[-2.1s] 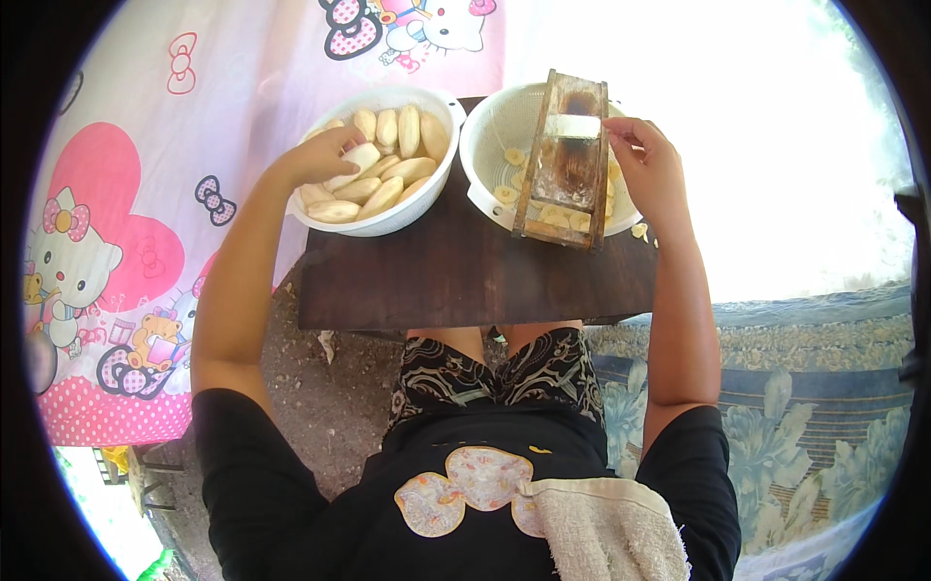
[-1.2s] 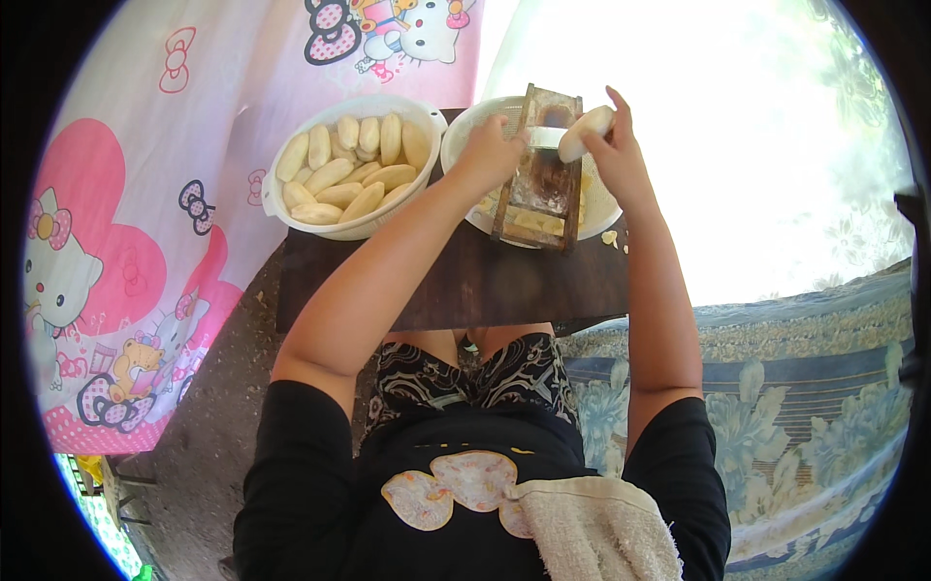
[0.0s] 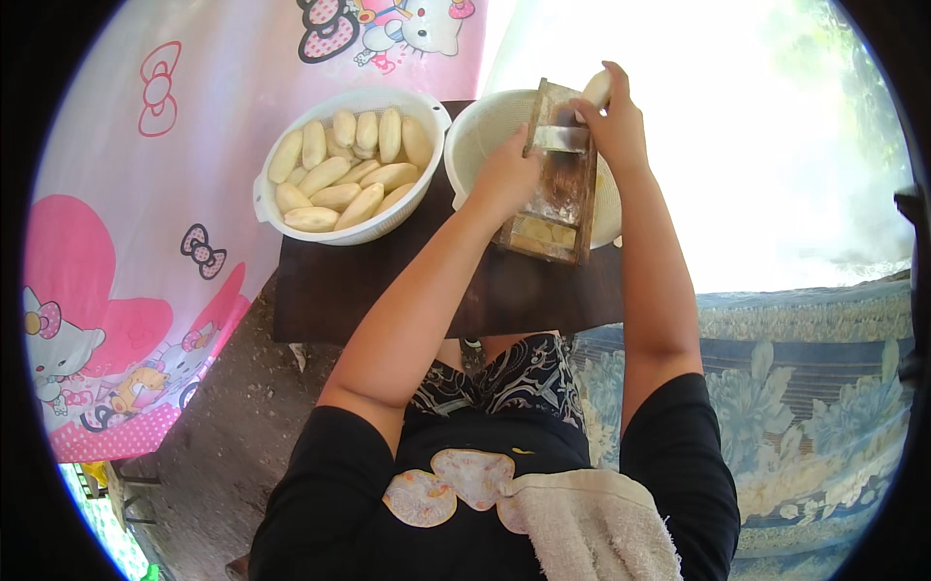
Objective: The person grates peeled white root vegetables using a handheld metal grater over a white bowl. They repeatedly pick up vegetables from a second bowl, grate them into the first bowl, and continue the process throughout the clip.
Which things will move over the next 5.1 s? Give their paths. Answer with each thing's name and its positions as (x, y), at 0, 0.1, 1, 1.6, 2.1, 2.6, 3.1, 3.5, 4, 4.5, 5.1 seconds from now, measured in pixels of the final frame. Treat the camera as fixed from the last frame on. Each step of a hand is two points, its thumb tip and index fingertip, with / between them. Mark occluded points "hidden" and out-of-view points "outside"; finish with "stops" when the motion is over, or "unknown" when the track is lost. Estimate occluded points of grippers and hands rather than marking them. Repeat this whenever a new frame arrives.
peeled pale banana-shaped vegetable: (594, 94) (595, 97) (597, 90) (594, 105) (580, 107) (580, 111) (579, 114) (578, 93) (579, 91) (580, 92) (585, 99)
right hand: (575, 101)/(605, 67) (576, 109)/(606, 71) (575, 102)/(609, 73) (570, 119)/(607, 87) (560, 121)/(594, 86) (559, 127)/(592, 91) (557, 130)/(589, 95) (557, 108)/(587, 74) (556, 107)/(585, 76) (561, 110)/(589, 78) (567, 108)/(597, 72)

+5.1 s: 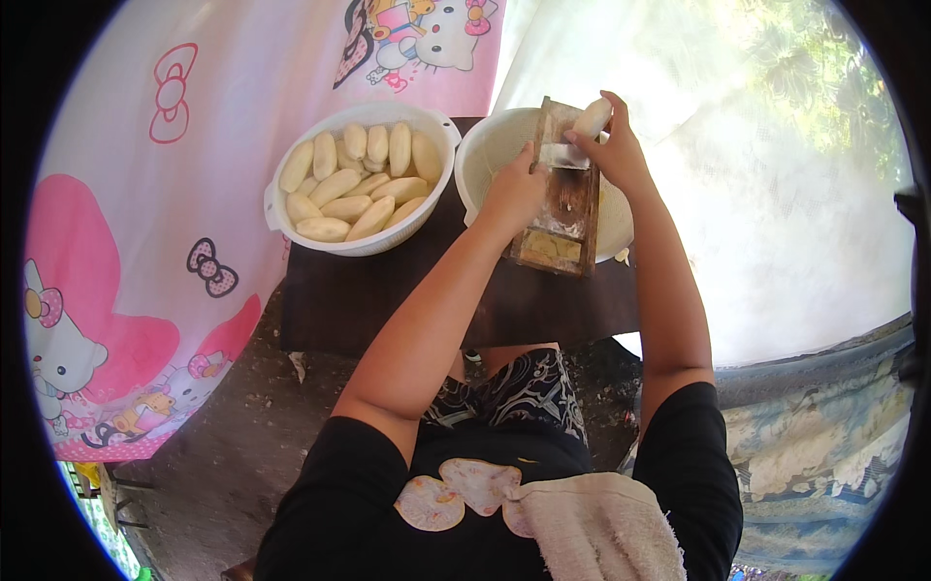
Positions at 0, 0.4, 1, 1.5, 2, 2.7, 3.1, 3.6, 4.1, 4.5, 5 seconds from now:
peeled pale banana-shaped vegetable: (591, 121) (589, 164) (583, 189) (581, 187) (575, 184) (579, 132) (575, 182) (576, 182) (573, 183) (572, 186) (587, 174)
right hand: (573, 129)/(602, 94) (580, 175)/(606, 129) (578, 195)/(598, 143) (574, 196)/(595, 146) (572, 193)/(589, 142) (573, 150)/(590, 108) (570, 188)/(587, 138) (571, 185)/(590, 139) (569, 193)/(585, 142) (567, 196)/(582, 144) (574, 189)/(598, 139)

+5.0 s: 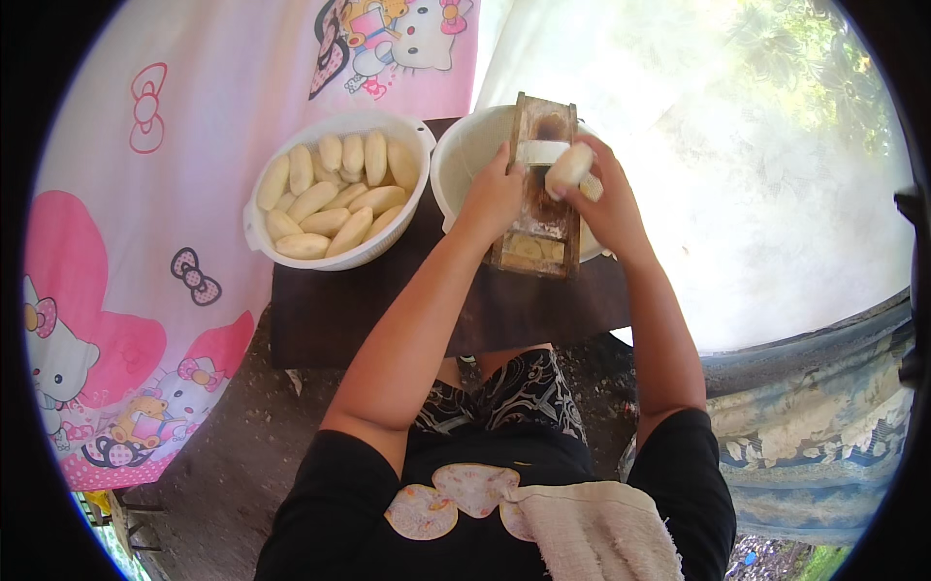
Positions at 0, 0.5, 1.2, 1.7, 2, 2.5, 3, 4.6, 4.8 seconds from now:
peeled pale banana-shaped vegetable: (569, 168) (565, 127) (558, 191) (555, 188) (562, 114) (557, 111) (552, 116) (554, 114) (556, 149)
right hand: (557, 184)/(578, 132) (555, 144)/(573, 103) (554, 200)/(566, 148) (548, 198)/(565, 144) (551, 134)/(568, 99) (547, 129)/(565, 95) (543, 138)/(558, 99) (543, 126)/(558, 93) (550, 166)/(565, 123)

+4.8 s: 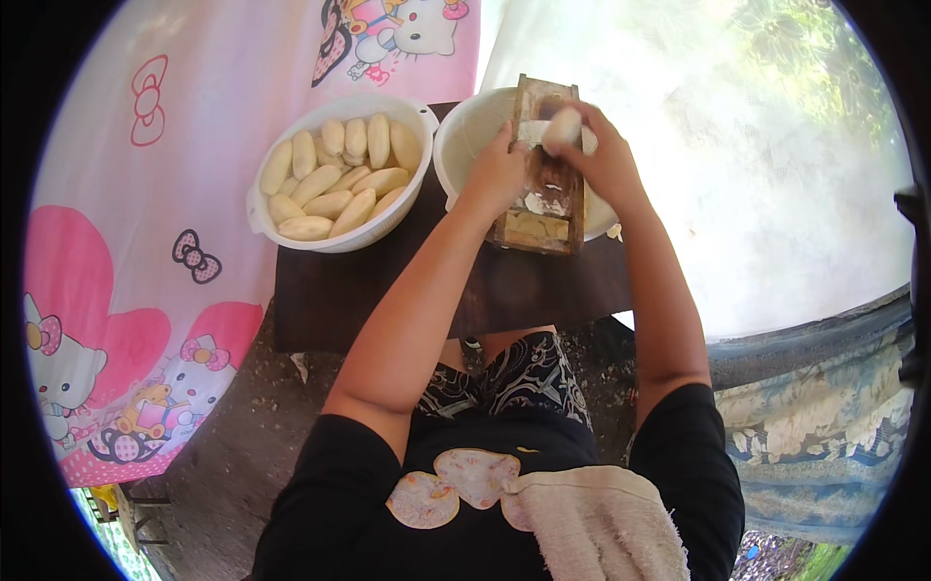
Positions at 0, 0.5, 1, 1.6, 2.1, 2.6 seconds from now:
peeled pale banana-shaped vegetable: (561, 129) (563, 124) (561, 128) (557, 166) stops
right hand: (556, 146)/(570, 104) (556, 140)/(569, 98) (556, 146)/(567, 103) (556, 185)/(564, 137) (555, 180)/(563, 135) (555, 166)/(561, 126)

